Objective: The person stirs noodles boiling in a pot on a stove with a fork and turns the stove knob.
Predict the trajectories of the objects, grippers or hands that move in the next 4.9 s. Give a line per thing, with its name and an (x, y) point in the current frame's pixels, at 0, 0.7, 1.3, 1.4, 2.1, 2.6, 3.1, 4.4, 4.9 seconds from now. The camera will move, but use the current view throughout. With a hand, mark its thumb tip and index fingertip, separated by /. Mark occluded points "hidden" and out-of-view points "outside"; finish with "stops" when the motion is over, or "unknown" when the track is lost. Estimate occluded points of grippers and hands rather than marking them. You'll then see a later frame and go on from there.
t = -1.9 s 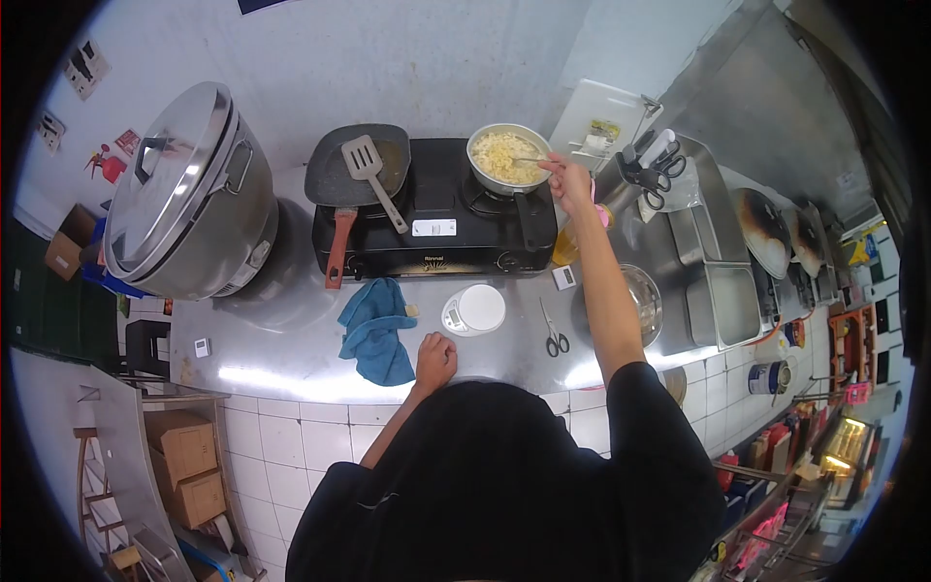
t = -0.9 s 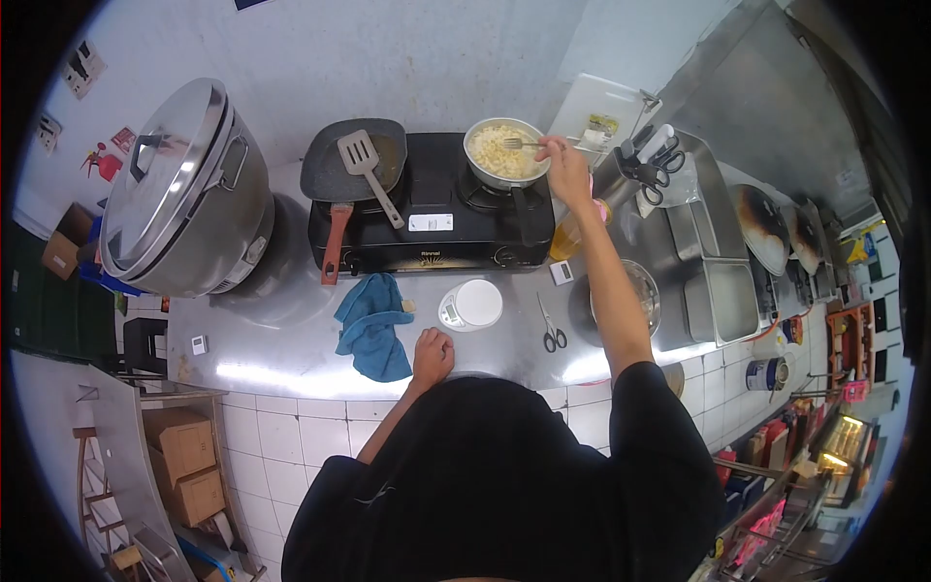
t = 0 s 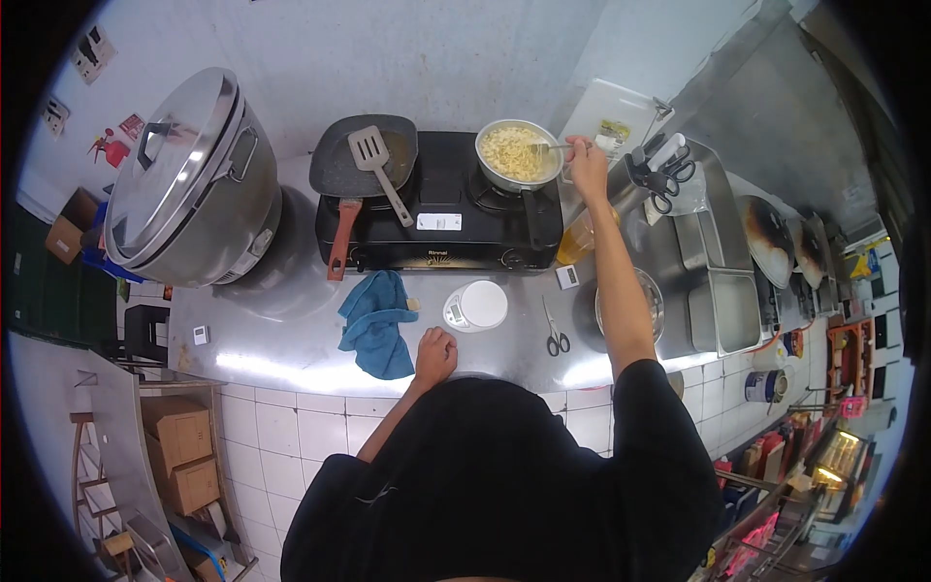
metal fork: (561, 147) (563, 155) (562, 157) (563, 158) (565, 140) (562, 158) (532, 146) (546, 154) (535, 162)
right hand: (576, 143)/(565, 145) (578, 150)/(567, 152) (576, 148)/(566, 151) (576, 148)/(565, 152) (575, 136)/(566, 138) (574, 145)/(566, 152) (559, 141)/(544, 144) (566, 153)/(553, 149) (542, 158)/(534, 160)

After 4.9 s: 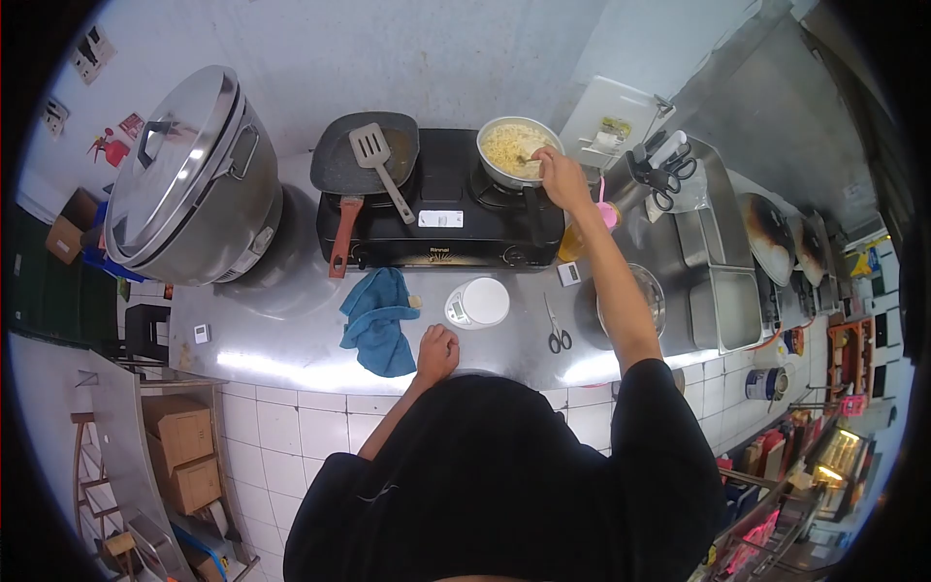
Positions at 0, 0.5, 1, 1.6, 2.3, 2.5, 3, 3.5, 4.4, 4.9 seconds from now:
metal fork: (537, 159) (565, 156) (550, 142) (564, 141) (550, 144) (553, 138) (537, 161) (539, 149) (546, 139) (552, 158)
left hand: (452, 344)/(454, 343) (452, 343)/(454, 343) (453, 344)/(455, 343) (453, 343)/(455, 342) (452, 344)/(454, 343) (453, 343)/(454, 343) (466, 330)/(466, 331) (524, 257)/(519, 284) (524, 257)/(523, 281) (494, 324)/(484, 344)
right hand: (544, 155)/(536, 157) (571, 152)/(563, 153) (565, 139)/(555, 142) (569, 143)/(561, 142) (578, 155)/(570, 147) (583, 148)/(574, 141) (557, 153)/(544, 153) (554, 148)/(547, 142) (560, 130)/(550, 133) (567, 153)/(556, 149)

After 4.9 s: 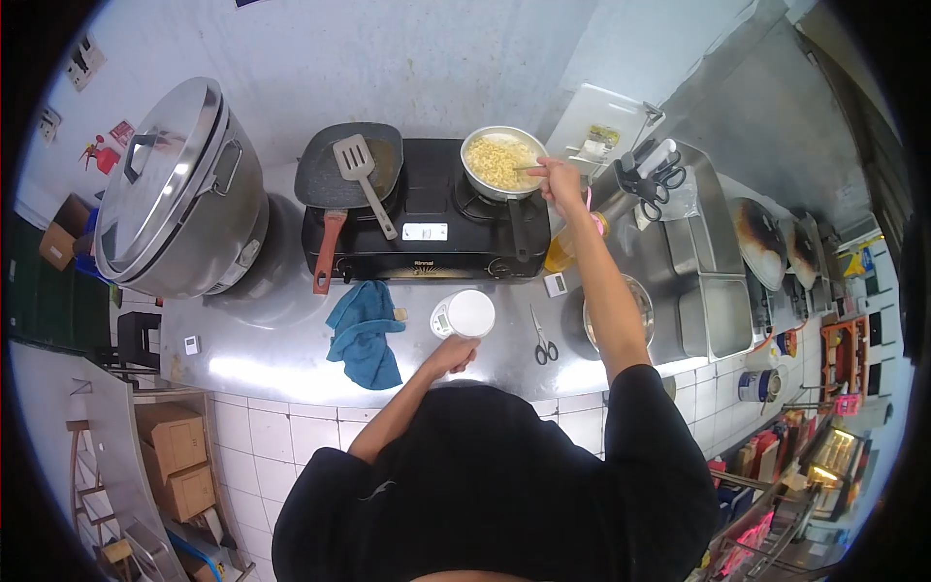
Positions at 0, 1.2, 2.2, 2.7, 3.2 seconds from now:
metal fork: (537, 169) (530, 167) (551, 187) (555, 217) (481, 250)
left hand: (479, 337)/(469, 357) (499, 290)/(500, 308) (509, 264)/(505, 277) (519, 224)/(518, 238) (496, 290)/(509, 290)
right hand: (552, 164)/(541, 160) (549, 155)/(539, 157) (575, 202)/(563, 197) (566, 265)/(562, 255) (507, 299)/(507, 298)

